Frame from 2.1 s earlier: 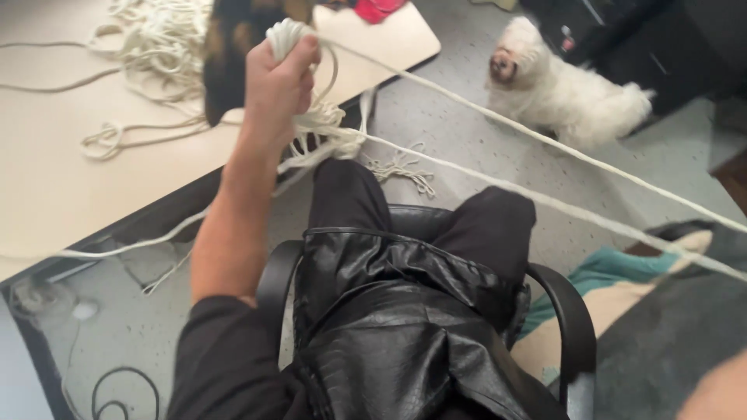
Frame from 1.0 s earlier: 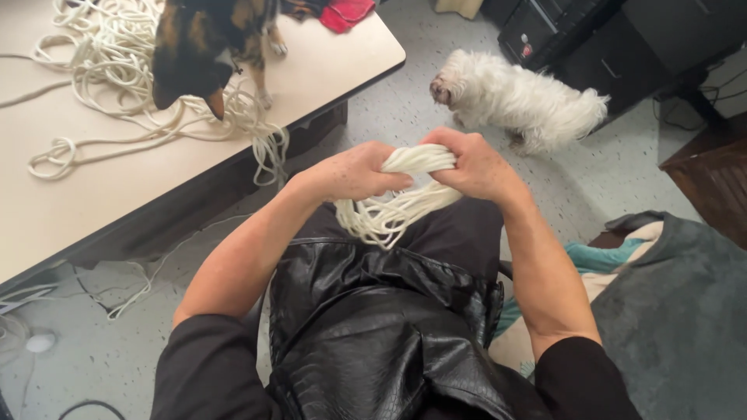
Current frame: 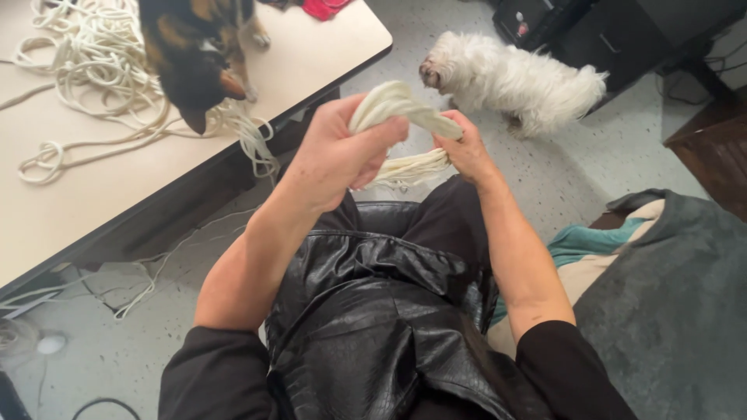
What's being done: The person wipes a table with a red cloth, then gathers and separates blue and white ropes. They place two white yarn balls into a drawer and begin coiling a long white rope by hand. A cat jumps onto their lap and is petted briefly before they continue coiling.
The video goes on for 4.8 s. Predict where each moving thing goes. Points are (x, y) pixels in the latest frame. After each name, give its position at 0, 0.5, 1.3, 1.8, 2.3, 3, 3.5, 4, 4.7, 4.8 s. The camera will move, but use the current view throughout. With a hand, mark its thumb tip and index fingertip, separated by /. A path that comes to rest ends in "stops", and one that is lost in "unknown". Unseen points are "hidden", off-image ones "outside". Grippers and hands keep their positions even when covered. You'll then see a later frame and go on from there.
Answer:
coiled white rope: (406, 117) (353, 94) (357, 101) (390, 146) (400, 138) (400, 148) (273, 108) (294, 112) (404, 169) (403, 172)
left hand: (406, 120)/(403, 131) (337, 4)/(352, 20) (370, 38)/(377, 60) (412, 117)/(403, 129) (430, 122)/(415, 138) (430, 169)/(421, 157) (238, 39)/(238, 63) (287, 35)/(296, 63) (419, 118)/(422, 137) (419, 117)/(420, 139)
right hand: (431, 132)/(433, 126) (502, 160)/(493, 149) (466, 179)/(459, 169) (384, 171)/(406, 159) (424, 150)/(435, 108) (416, 131)/(423, 126) (598, 142)/(603, 146) (546, 186)/(544, 184) (404, 145)/(421, 139) (410, 137)/(425, 133)

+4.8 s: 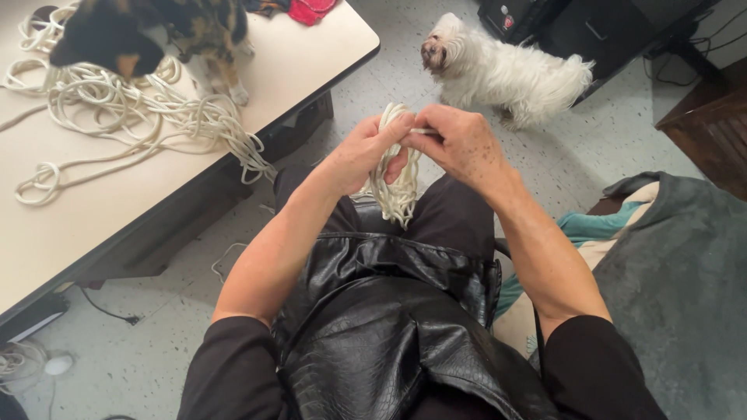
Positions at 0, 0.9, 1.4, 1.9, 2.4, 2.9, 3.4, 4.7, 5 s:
coiled white rope: (397, 173) (281, 129) (325, 113) (391, 161) (395, 167) (287, 153) (294, 153) (379, 150) (278, 150)
left hand: (409, 117)/(411, 139) (253, 63)/(263, 89) (335, 62)/(342, 81) (408, 118)/(401, 134) (420, 178)/(408, 180) (246, 114)/(242, 120) (283, 81)/(288, 93) (398, 127)/(393, 140) (253, 101)/(258, 120)
right hand: (401, 137)/(416, 133) (651, 156)/(642, 158) (442, 186)/(455, 189) (398, 159)/(415, 143) (441, 133)/(449, 117) (638, 142)/(640, 143) (584, 169)/(575, 165) (455, 126)/(453, 126) (614, 140)/(609, 143)

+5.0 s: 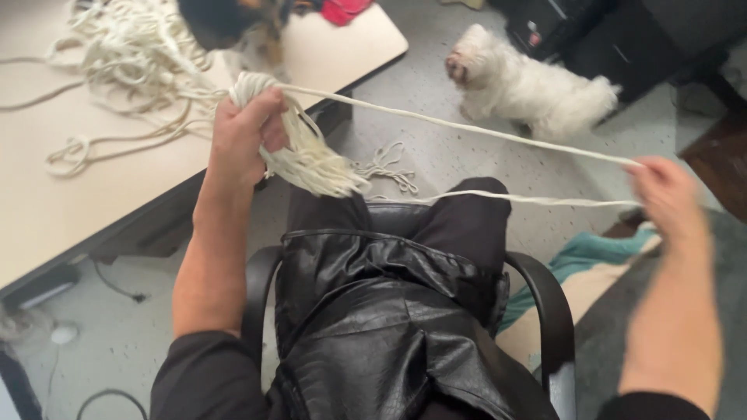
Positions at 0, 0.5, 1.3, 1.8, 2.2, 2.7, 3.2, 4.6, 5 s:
coiled white rope: (298, 142) (316, 122) (408, 163) (319, 129) (301, 122) (369, 131) (383, 171) (274, 118) (341, 143)
left hand: (280, 92)/(283, 110) (320, 68)/(333, 87) (440, 163)/(433, 163) (314, 65)/(310, 80) (300, 51)/(300, 63) (412, 122)/(411, 143) (408, 125)/(401, 162) (261, 64)/(260, 88) (366, 107)/(352, 140)
right hand: (634, 162)/(628, 165) (519, 173)/(518, 176) (435, 150)/(447, 138) (674, 166)/(671, 173) (625, 155)/(624, 158) (405, 184)/(414, 181) (419, 180)/(419, 174) outside/(743, 165) (411, 168)/(402, 144)

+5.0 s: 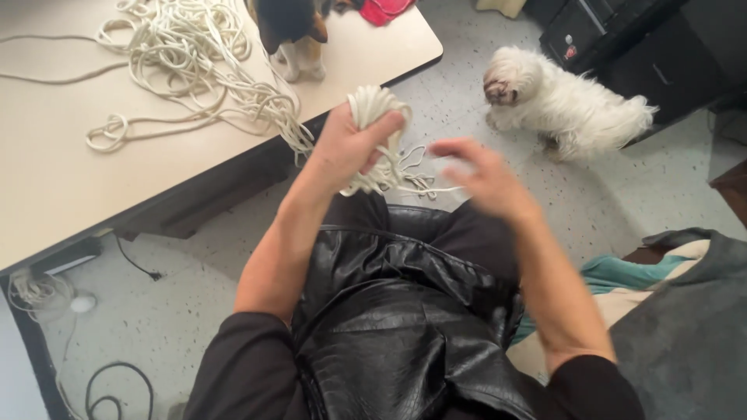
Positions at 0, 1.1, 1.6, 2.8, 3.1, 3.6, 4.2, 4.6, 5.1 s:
coiled white rope: (376, 140) (384, 166) (269, 102) (421, 176) (416, 173) (374, 171) (318, 132) (391, 153) (416, 170)
left hand: (404, 107)/(386, 138) (405, 120)/(395, 140) (275, 61)/(274, 72) (455, 130)/(451, 155) (451, 143)/(442, 164) (373, 117)/(369, 133) (313, 72)/(322, 77) (434, 140)/(437, 155) (434, 195)/(421, 185)
right hand: (439, 172)/(431, 147) (412, 172)/(406, 171) (629, 168)/(621, 175) (438, 163)/(446, 151) (442, 154)/(460, 148) (561, 164)/(560, 167) (536, 190)/(535, 183) (417, 180)/(429, 167) (492, 177)/(506, 161)

